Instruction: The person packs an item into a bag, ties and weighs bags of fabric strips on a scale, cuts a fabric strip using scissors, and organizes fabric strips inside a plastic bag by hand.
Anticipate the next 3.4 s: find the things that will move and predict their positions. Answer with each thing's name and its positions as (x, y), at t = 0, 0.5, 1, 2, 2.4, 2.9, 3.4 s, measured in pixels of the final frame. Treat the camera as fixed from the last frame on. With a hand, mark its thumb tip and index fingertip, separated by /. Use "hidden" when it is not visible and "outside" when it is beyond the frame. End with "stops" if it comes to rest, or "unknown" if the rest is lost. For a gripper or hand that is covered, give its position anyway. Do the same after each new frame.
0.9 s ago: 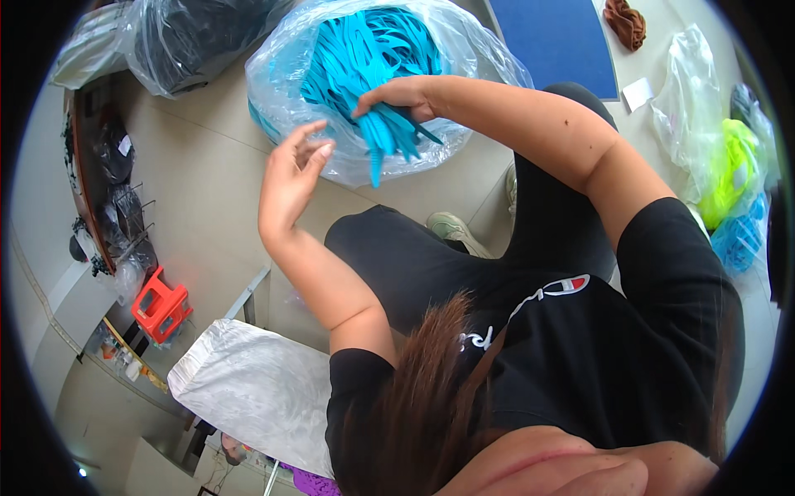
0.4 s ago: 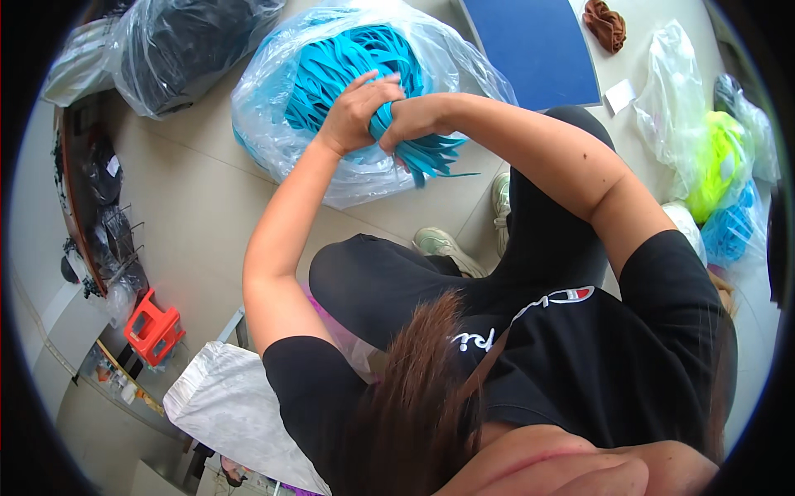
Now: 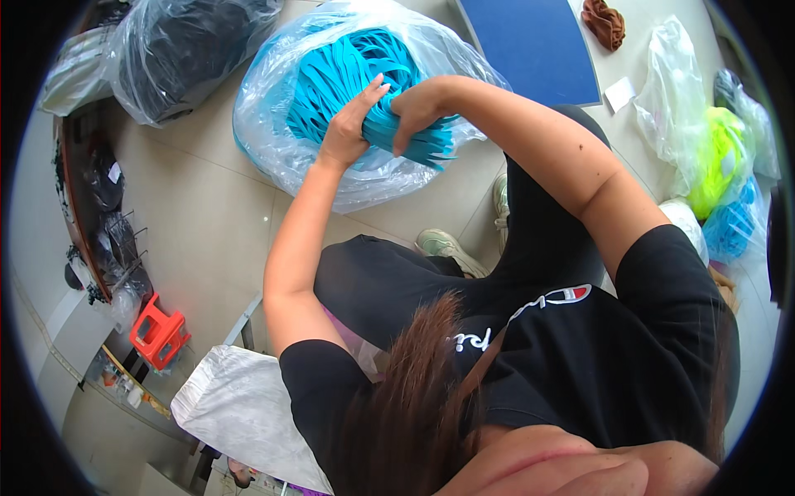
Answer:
bundle of turquoise fabric strips: (360, 87) (357, 95) (369, 89) (363, 92) (363, 84) (359, 86) (313, 103)
left hand: (382, 118)/(390, 86) (372, 157)/(398, 143) (363, 97)/(359, 81) (354, 95)/(351, 83) (339, 87)/(336, 78) (331, 79)/(329, 75) (218, 100)/(207, 99)
right hand: (403, 154)/(408, 130) (406, 106)/(415, 87) (395, 25)/(403, 17) (387, 47)/(396, 45) (375, 112)/(372, 105) (357, 120)/(384, 71) (361, 115)/(375, 82)

